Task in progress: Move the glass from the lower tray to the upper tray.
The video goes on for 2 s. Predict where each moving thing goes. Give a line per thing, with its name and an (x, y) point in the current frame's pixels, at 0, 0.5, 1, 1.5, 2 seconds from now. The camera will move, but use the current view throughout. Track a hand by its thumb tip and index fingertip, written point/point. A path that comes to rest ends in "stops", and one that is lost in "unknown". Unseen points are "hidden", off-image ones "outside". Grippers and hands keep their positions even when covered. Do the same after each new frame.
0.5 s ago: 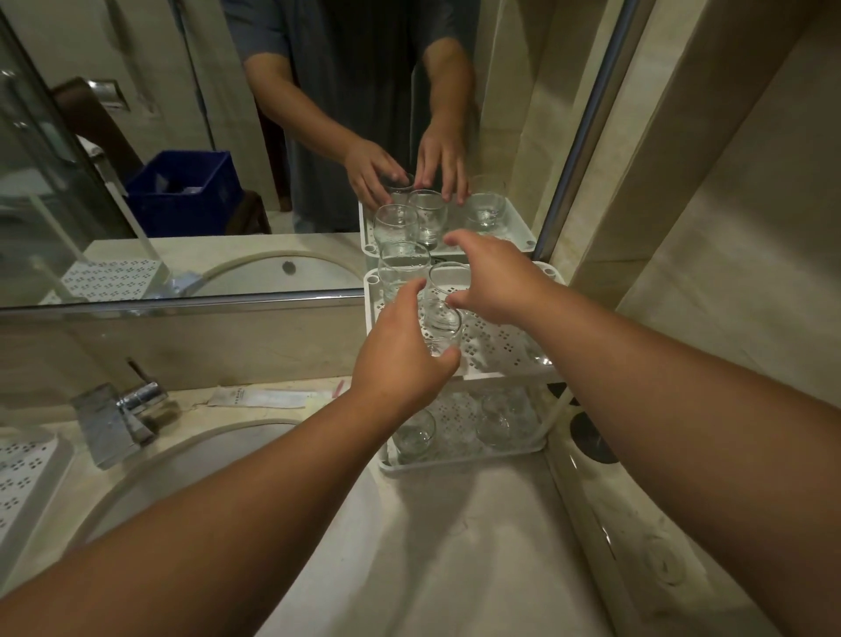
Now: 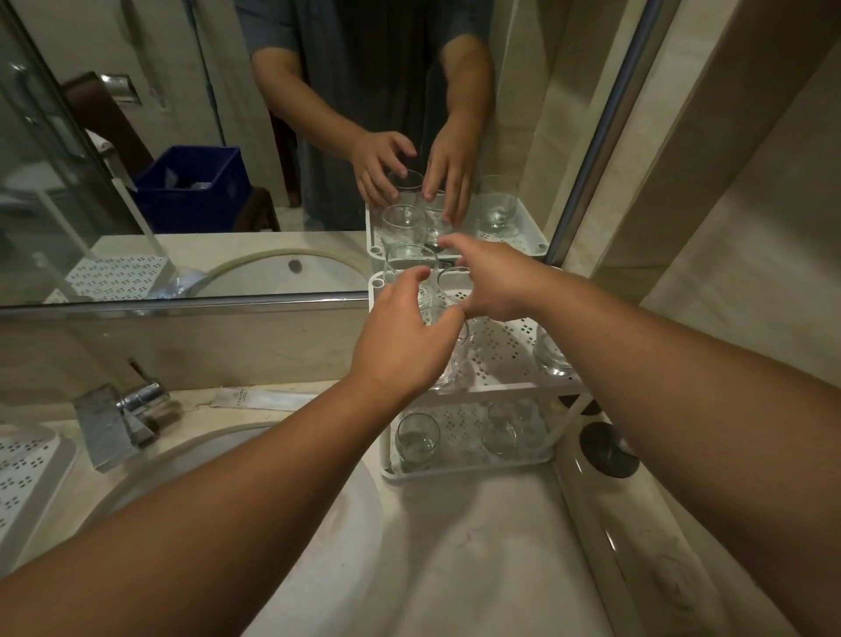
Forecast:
clear drinking glass: (455, 292) (508, 287) (533, 282) (534, 269) (534, 269)
left hand: (457, 300)/(428, 258) (463, 290)/(445, 255) (485, 306)/(459, 267) (447, 256)/(422, 230) (388, 243)/(398, 265)
right hand: (448, 319)/(438, 239) (494, 298)/(492, 232) (516, 288)/(521, 233) (479, 257)/(483, 209) (399, 288)/(408, 233)

